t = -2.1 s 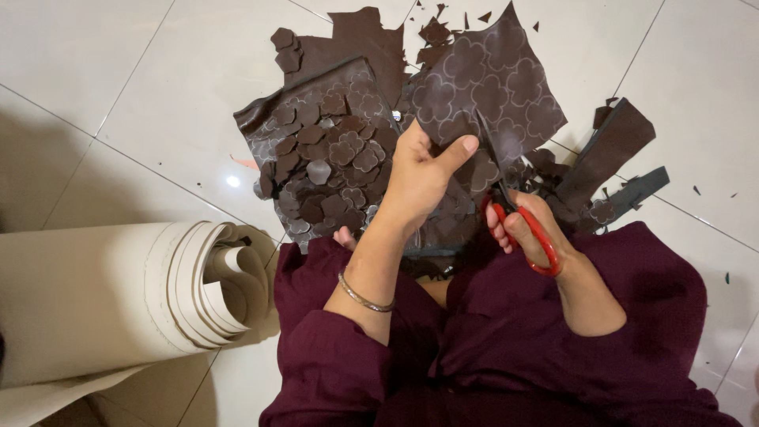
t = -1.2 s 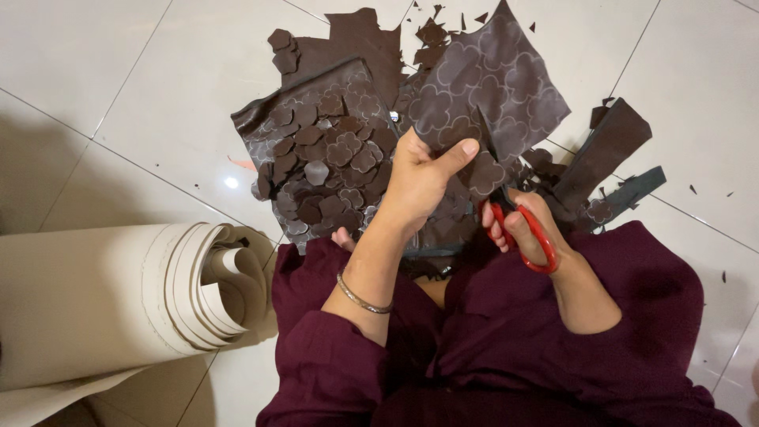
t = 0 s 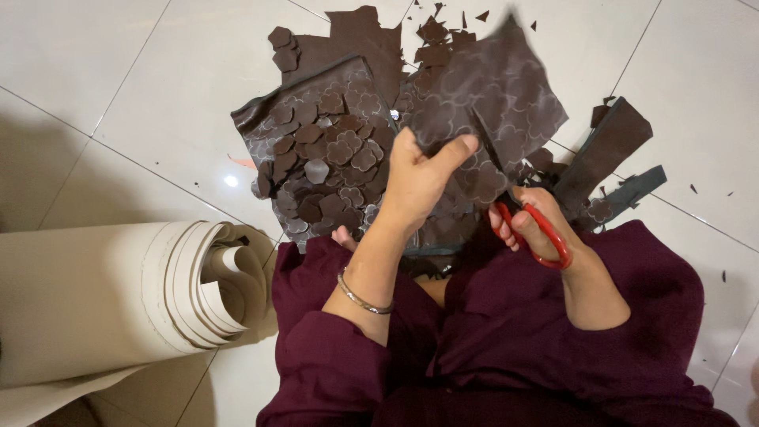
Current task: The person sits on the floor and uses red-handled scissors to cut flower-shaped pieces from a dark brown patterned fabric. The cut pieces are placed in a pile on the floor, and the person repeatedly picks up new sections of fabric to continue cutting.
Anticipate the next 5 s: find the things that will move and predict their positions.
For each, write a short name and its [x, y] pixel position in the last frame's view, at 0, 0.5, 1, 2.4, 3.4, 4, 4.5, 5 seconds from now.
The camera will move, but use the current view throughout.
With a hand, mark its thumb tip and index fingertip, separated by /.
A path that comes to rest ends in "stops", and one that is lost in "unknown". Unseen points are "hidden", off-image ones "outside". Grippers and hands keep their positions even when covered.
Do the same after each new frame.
red-handled scissors: [511, 195] [522, 202] [529, 205] [515, 209] [512, 215] [515, 216] [516, 214] [516, 208]
brown flower-patterned fabric sheet: [491, 102] [511, 113] [518, 121] [497, 128] [498, 133] [505, 136] [516, 138] [526, 137]
left hand: [469, 142]/[465, 120] [475, 144]/[458, 86] [476, 166]/[440, 60] [477, 171]/[427, 54] [480, 182]/[445, 64] [486, 186]/[459, 63] [489, 191]/[469, 70] [493, 193]/[474, 71]
right hand: [523, 218]/[500, 225] [540, 227]/[509, 226] [550, 231]/[523, 232] [539, 235]/[507, 237] [528, 236]/[490, 237] [538, 237]/[490, 241] [539, 233]/[488, 240] [534, 234]/[488, 231]

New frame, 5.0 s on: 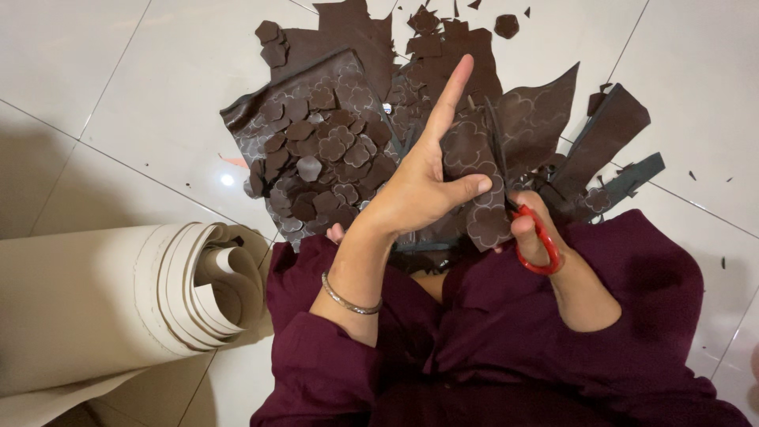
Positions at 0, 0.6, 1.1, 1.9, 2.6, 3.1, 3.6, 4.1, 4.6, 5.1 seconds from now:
red-handled scissors: [512, 202] [517, 198] [506, 204] [503, 190] [499, 188] [509, 165] [580, 129] [479, 186] [497, 185] [498, 186]
brown flower-patterned fabric sheet: [519, 130] [521, 133] [505, 128] [520, 138] [516, 136] [482, 151] stops
brown flower-patterned fabric strip: hidden hidden hidden [463, 183] [456, 182] [454, 156] [464, 131] [462, 81] [500, 94] [496, 101]
left hand: [488, 188]/[466, 62] [483, 194]/[472, 72] [477, 136]/[481, 120] [485, 152]/[481, 105] [478, 152]/[475, 106] [443, 118]/[432, 93] [439, 120]/[441, 108] [444, 115]/[438, 86] [470, 137]/[453, 101] [477, 140]/[454, 105]
right hand: [531, 229]/[484, 225] [541, 225]/[505, 228] [537, 221]/[483, 232] [524, 216]/[491, 224] [522, 209]/[494, 228] [501, 187]/[488, 199] [551, 142]/[534, 153] [481, 205]/[453, 194] [509, 219]/[465, 197] [514, 219]/[469, 199]

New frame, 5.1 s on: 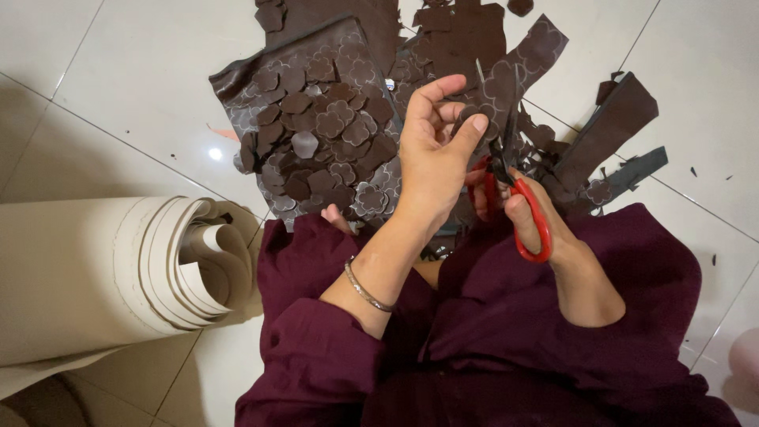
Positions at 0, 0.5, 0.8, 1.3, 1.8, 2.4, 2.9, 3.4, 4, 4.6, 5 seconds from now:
red-handled scissors: [503, 170] [505, 167] [506, 164] [506, 164] [510, 162] [518, 165] [521, 168] [521, 166] [512, 168] stops
brown fabric flower piece: hidden hidden hidden hidden hidden [467, 123] [466, 122] [463, 121] [455, 112] [463, 120] [463, 119]
left hand: [484, 119]/[462, 80] [492, 127]/[464, 74] [492, 127]/[465, 73] [490, 126]/[462, 71] [489, 125]/[459, 69] [482, 129]/[453, 72] [482, 131]/[452, 65] [477, 132]/[448, 61] [467, 120]/[448, 92] [474, 131]/[458, 103] [475, 127]/[464, 100]
right hand: [519, 205]/[470, 183] [530, 204]/[473, 190] [529, 203]/[481, 192] [526, 199]/[491, 194] [525, 197]/[499, 194] [540, 199]/[515, 202] [534, 198]/[517, 202] [545, 197]/[526, 206] [557, 198]/[508, 211] [561, 194]/[500, 210] [551, 197]/[480, 201]

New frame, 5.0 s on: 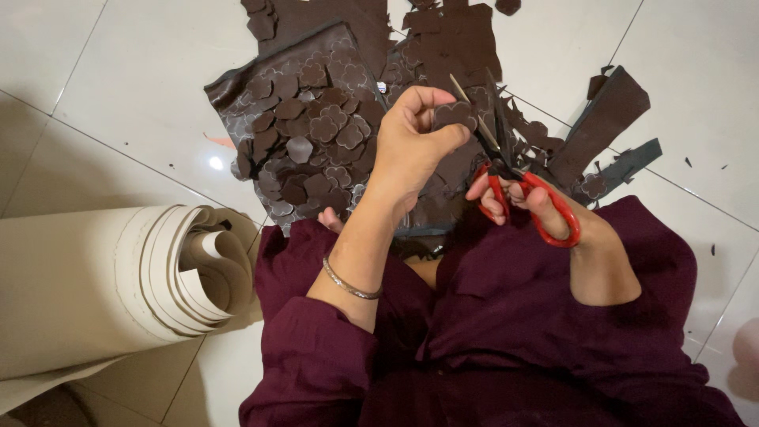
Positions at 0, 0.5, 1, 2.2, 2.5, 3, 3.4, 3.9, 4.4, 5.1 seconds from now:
red-handled scissors: [502, 164] [488, 166] [483, 164] [524, 136] [582, 114] [571, 113] [570, 112] [485, 158] [486, 159] [493, 155]
brown flower-patterned fabric strip: hidden hidden [516, 92] hidden hidden [433, 119] [444, 110] [461, 78] [491, 90] [497, 85]
brown fabric flower piece: [454, 119] [448, 107] [450, 105] [441, 122] [448, 143] hidden hidden hidden hidden hidden
left hand: [466, 126]/[455, 100] [461, 112]/[453, 103] [461, 109]/[452, 103] [452, 127]/[447, 116] [443, 146]/[451, 133] [447, 164]/[461, 141] [451, 137]/[453, 108] [445, 89]/[441, 76] [472, 109]/[464, 95] [477, 110]/[466, 99]
right hand: [542, 192]/[475, 199] [530, 192]/[472, 204] [520, 191]/[474, 207] [575, 152]/[486, 178] [625, 123]/[524, 144] [603, 115]/[517, 145] [591, 115]/[515, 144] [491, 170]/[457, 170] [496, 180]/[453, 173] [513, 177]/[468, 179]

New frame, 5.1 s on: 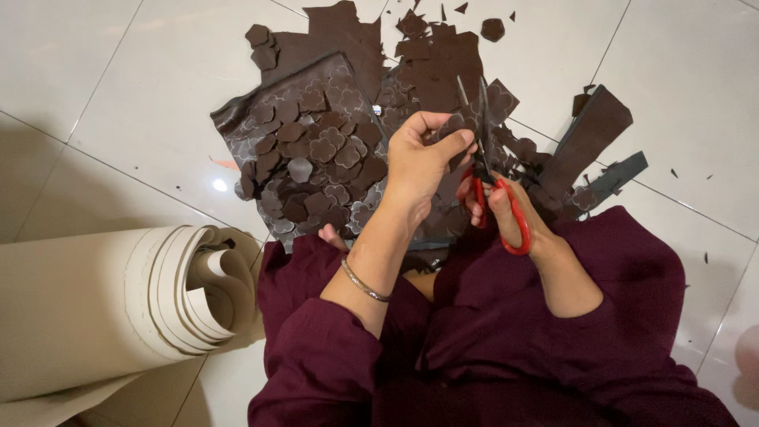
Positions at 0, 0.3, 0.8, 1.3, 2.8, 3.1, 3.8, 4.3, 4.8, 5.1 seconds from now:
red-handled scissors: [485, 173] [486, 171] [490, 168] [492, 168] [494, 172] [493, 171] [527, 151] [499, 161] [488, 172] [487, 171]
brown fabric flower piece: [455, 128] [455, 128] [454, 126] [449, 122] [459, 124] [459, 124] [485, 150] [450, 131] [458, 128] [458, 128]
left hand: [468, 133]/[458, 123] [468, 132]/[459, 120] [465, 130]/[458, 120] [459, 128]/[453, 114] [470, 134]/[463, 136] [471, 133]/[461, 137] [479, 166]/[479, 138] [454, 126]/[452, 121] [465, 131]/[458, 115] [469, 132]/[458, 118]
right hand: [503, 194]/[463, 196] [505, 194]/[471, 199] [511, 192]/[481, 203] [513, 189]/[491, 206] [515, 199]/[484, 205] [511, 196]/[484, 207] [496, 177]/[500, 176] [498, 177]/[470, 175] [493, 189]/[459, 187] [502, 193]/[460, 192]

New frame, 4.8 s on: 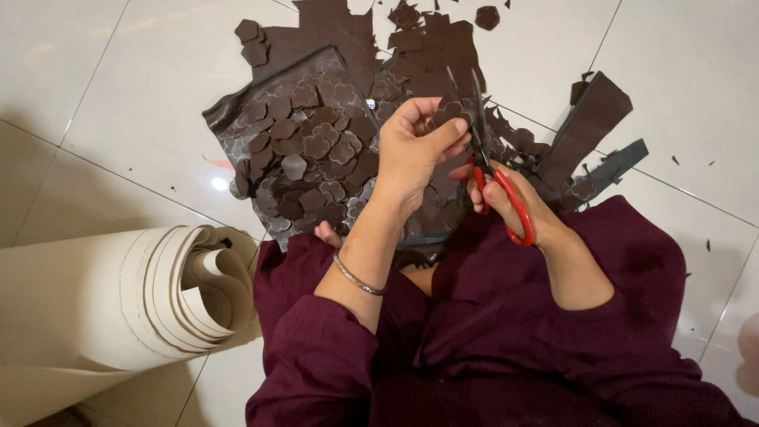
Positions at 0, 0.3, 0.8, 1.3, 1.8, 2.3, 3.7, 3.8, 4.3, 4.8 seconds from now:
red-handled scissors: [484, 164] [483, 163] [488, 162] [496, 159] [493, 164] [497, 165] [499, 168] [497, 169] [494, 164] [514, 142]
brown fabric flower piece: [452, 119] [452, 119] [455, 120] [446, 116] [459, 127] [455, 130] [451, 127] [449, 127] [449, 121] [483, 136]
left hand: [460, 122]/[452, 105] [463, 123]/[452, 109] [463, 123]/[454, 110] [458, 121]/[448, 103] [468, 126]/[465, 122] [465, 125]/[459, 128] [462, 126]/[455, 129] [461, 127]/[454, 130] [460, 121]/[453, 123] [475, 140]/[469, 136]
right hand: [489, 181]/[455, 179] [498, 185]/[457, 184] [513, 185]/[471, 194] [519, 181]/[489, 199] [505, 191]/[468, 182] [515, 190]/[488, 195] [521, 194]/[494, 200] [516, 194]/[493, 202] [505, 183]/[492, 200] [486, 171]/[486, 168]

